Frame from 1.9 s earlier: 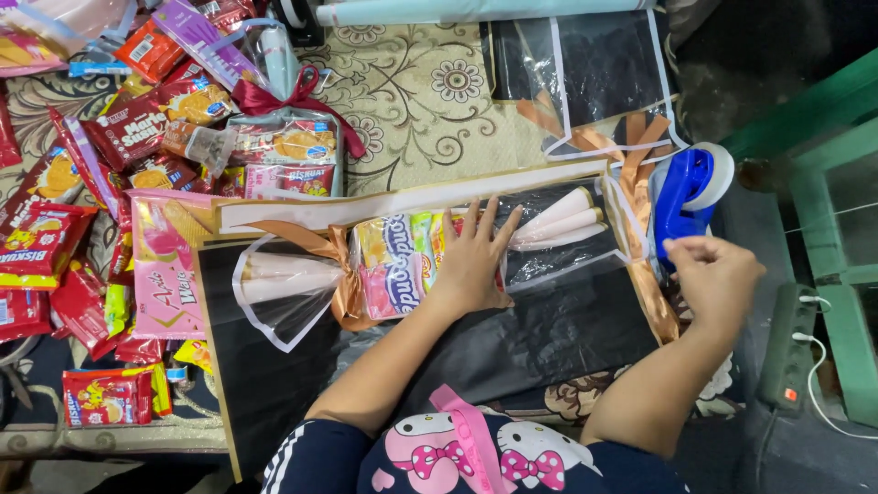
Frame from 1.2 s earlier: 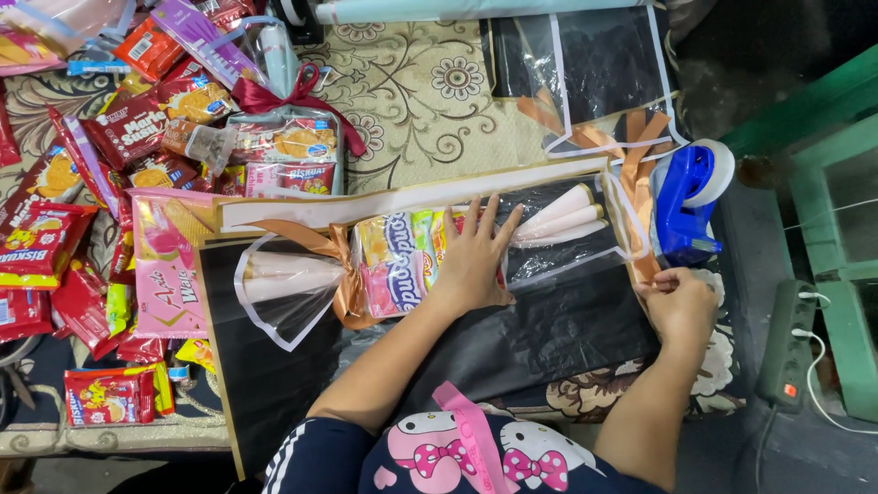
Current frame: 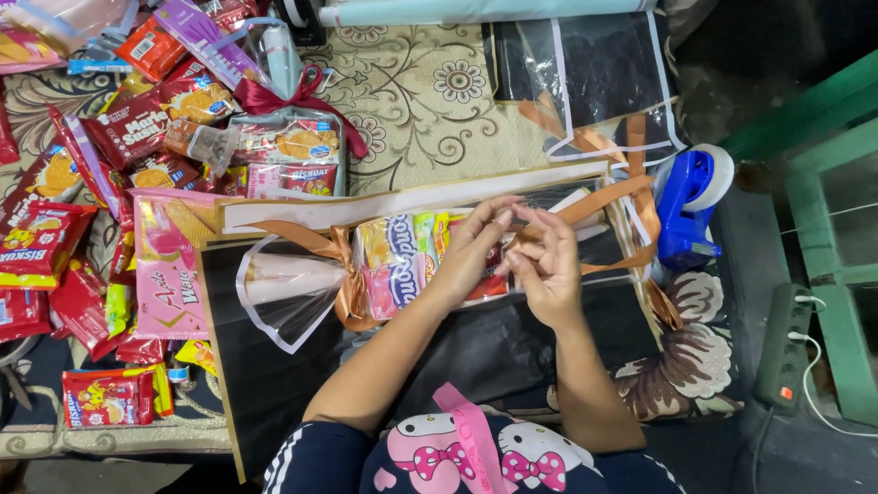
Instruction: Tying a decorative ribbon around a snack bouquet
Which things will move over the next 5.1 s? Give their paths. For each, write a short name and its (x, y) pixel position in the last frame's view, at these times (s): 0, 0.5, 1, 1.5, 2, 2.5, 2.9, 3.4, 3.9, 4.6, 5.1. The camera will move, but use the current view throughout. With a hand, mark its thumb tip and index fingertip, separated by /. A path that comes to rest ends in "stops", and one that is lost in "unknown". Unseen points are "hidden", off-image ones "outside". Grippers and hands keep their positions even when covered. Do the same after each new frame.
copper satin ribbon: (562, 220) (532, 193) (504, 219) (488, 229) (667, 234) (638, 271) (632, 285) (629, 285) (635, 292) (634, 287) (633, 282)
left hand: (505, 214)/(519, 194) (513, 222)/(504, 184) (441, 183)/(430, 152) (437, 194)/(421, 161) (507, 223)/(479, 163) (526, 310)/(533, 214) (528, 305)/(524, 223) (534, 305)/(516, 232) (527, 311)/(528, 191) (520, 292)/(508, 215) (510, 266)/(510, 227)
right hand: (515, 254)/(540, 211) (530, 249)/(565, 204) (526, 247)/(560, 206) (523, 246)/(521, 238) (724, 268)/(756, 266) (659, 209)/(657, 200) (618, 228)/(634, 208) (615, 224)/(629, 209) (628, 232)/(638, 212) (621, 235)/(631, 211) (660, 222)/(696, 189)

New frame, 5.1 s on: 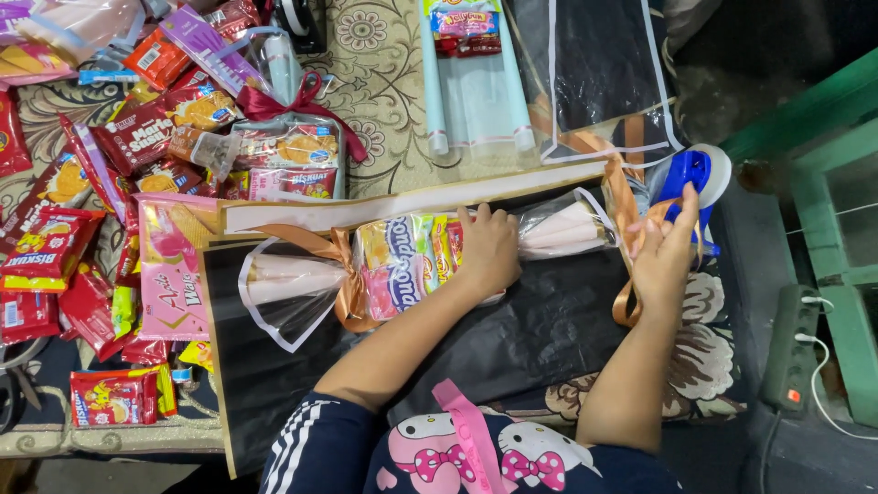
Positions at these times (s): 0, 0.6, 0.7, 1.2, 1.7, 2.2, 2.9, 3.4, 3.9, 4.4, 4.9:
copper satin ribbon: (631, 281) (626, 229) (627, 223) (602, 256) (601, 284) (607, 283) (530, 226) (529, 260) (539, 226) (540, 224) (533, 218)
left hand: (509, 268)/(508, 228) (506, 233)/(510, 221) (509, 233)/(506, 218) (516, 231)/(514, 220) (522, 244)/(526, 222) (531, 246)/(526, 229) (546, 205)/(522, 203) (536, 204)/(535, 188) (535, 225)/(548, 216) (559, 246)/(552, 254) (535, 220)/(545, 242)
right hand: (657, 221)/(693, 188) (578, 244)/(569, 244) (591, 241)/(588, 228) (518, 242)/(512, 235) (527, 247)/(530, 234) (523, 243)/(523, 228) (528, 296)/(526, 293) (525, 299)/(530, 302) (532, 265)/(528, 255) (558, 214)/(547, 207) (609, 206)/(619, 196)

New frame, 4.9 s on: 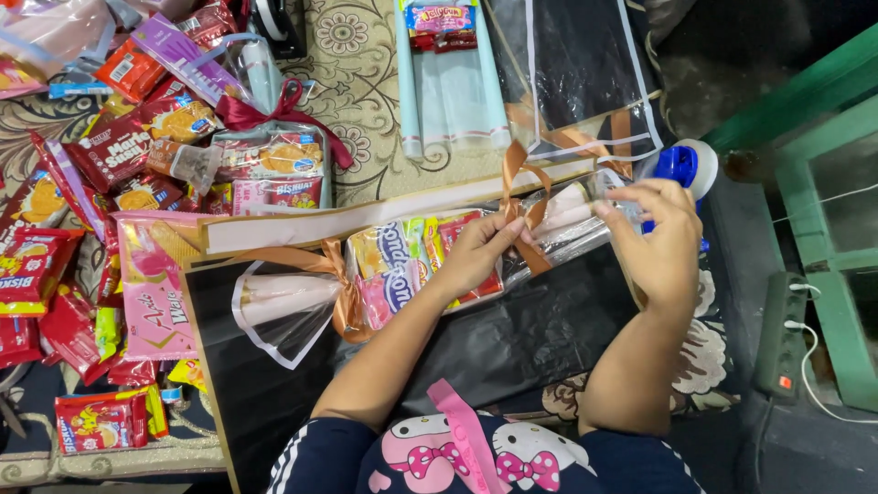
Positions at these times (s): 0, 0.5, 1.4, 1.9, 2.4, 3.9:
left hand: (524, 221)/(535, 243) (522, 232)/(518, 249) (511, 233)/(509, 255) (509, 230)/(508, 254) (537, 255)/(524, 269) (521, 288)/(525, 276)
right hand: (597, 205)/(607, 194) (595, 243)/(607, 234) (599, 259)/(600, 231) (596, 294)/(612, 216) (587, 267)/(604, 200) (610, 251)/(616, 205)

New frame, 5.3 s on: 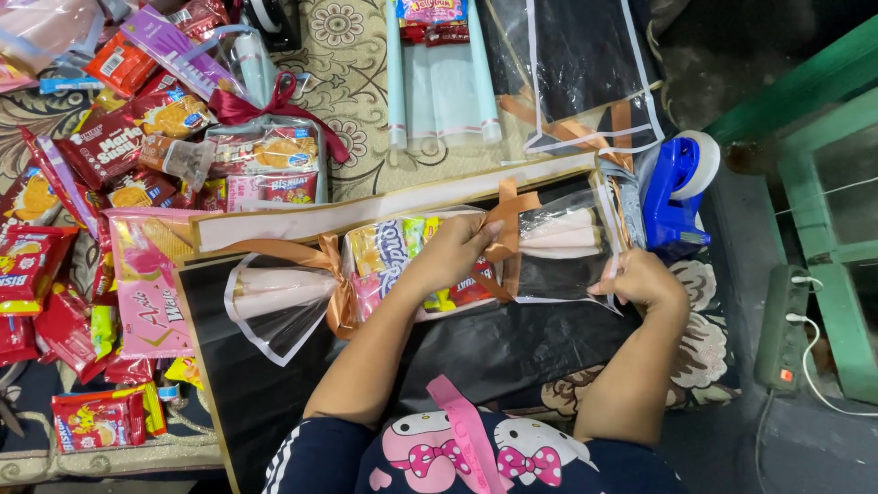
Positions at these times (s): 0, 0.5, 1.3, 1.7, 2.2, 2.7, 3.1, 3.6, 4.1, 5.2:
left hand: (493, 228)/(485, 249) (493, 210)/(490, 237) (488, 208)/(479, 202) (475, 223)/(463, 216) (488, 239)/(462, 224) (489, 247)/(499, 219) (492, 242)/(491, 232) (488, 235)/(496, 235) (486, 234)/(490, 232) (506, 207)/(528, 198)
right hand: (593, 292)/(602, 290) (603, 222)/(637, 207) (566, 213)/(578, 209) (567, 216)/(575, 214) (575, 222)/(587, 173) (577, 230)/(580, 173) (574, 220)/(576, 202) (578, 250)/(563, 199) (584, 232)/(575, 225) (535, 227)/(552, 197)

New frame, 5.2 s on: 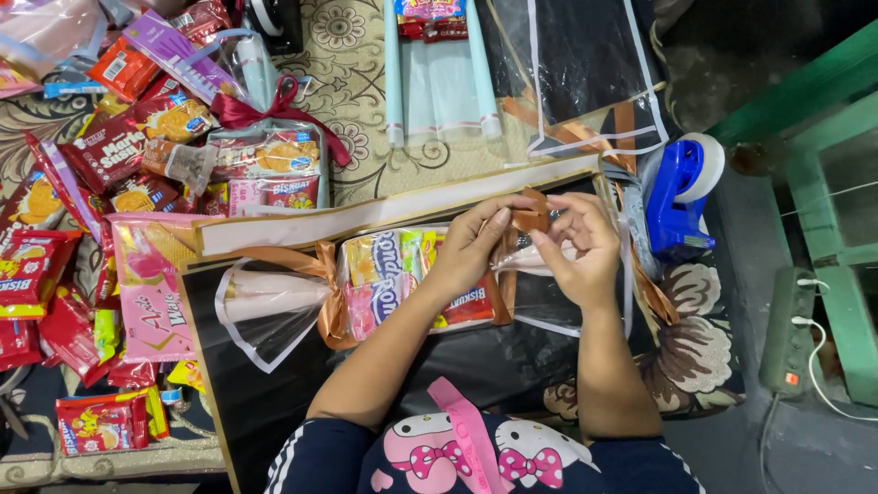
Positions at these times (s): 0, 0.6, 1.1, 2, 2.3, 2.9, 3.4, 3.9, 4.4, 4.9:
copper satin ribbon: (519, 226) (504, 239) (494, 246) (532, 238) (534, 234) (537, 230) (536, 229) (518, 242) (521, 248) (518, 250)
left hand: (507, 209)/(529, 200) (500, 212)/(525, 194) (481, 194)/(513, 182) (492, 199)/(507, 182) (502, 203)/(521, 190) (488, 225)/(492, 188) (486, 209)/(510, 196) (411, 200)/(413, 150) (486, 201)/(502, 194) (512, 216)/(531, 204)
right hand: (536, 229)/(554, 199) (524, 236)/(531, 240) (478, 286)/(492, 266) (548, 218)/(541, 211) (550, 233)/(542, 225) (557, 227)/(550, 214) (557, 227)/(547, 215) (528, 228)/(524, 215) (547, 226)/(542, 225) (536, 220)/(530, 226)

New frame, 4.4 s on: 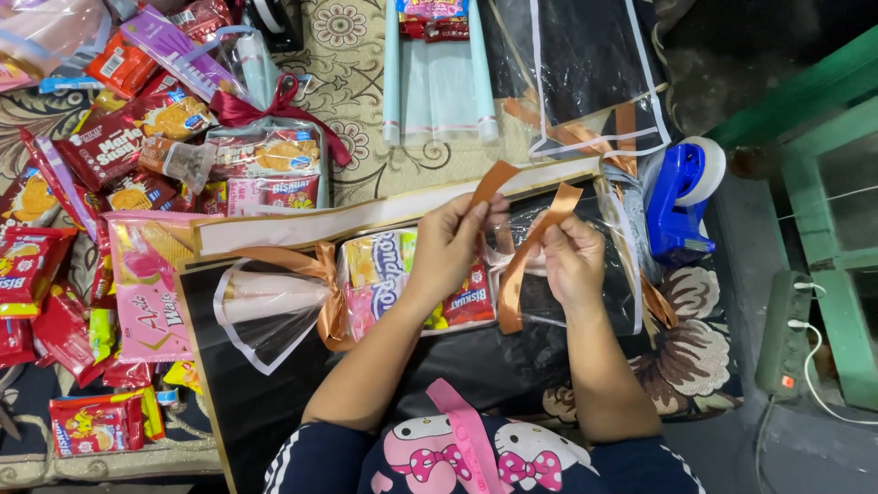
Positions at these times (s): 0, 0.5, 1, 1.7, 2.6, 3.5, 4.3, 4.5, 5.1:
copper satin ribbon: (521, 250) (518, 252) (523, 253) (526, 250) (561, 225) (510, 216) (520, 219) (519, 219) (512, 230)
left hand: (487, 203)/(503, 196) (512, 218)/(531, 206) (521, 226)/(540, 206) (549, 246)/(560, 214) (518, 273)/(524, 259) (512, 243)/(505, 265) (519, 230)/(501, 259) (510, 224)/(498, 252) (518, 226)/(523, 226)
right hand: (548, 228)/(543, 227) (537, 222)/(531, 228) (537, 214)/(534, 223) (547, 220)/(556, 215) (658, 214)/(663, 215) (578, 204)/(626, 183) (531, 225)/(534, 225) (534, 227)/(539, 228) (521, 259)/(544, 257)

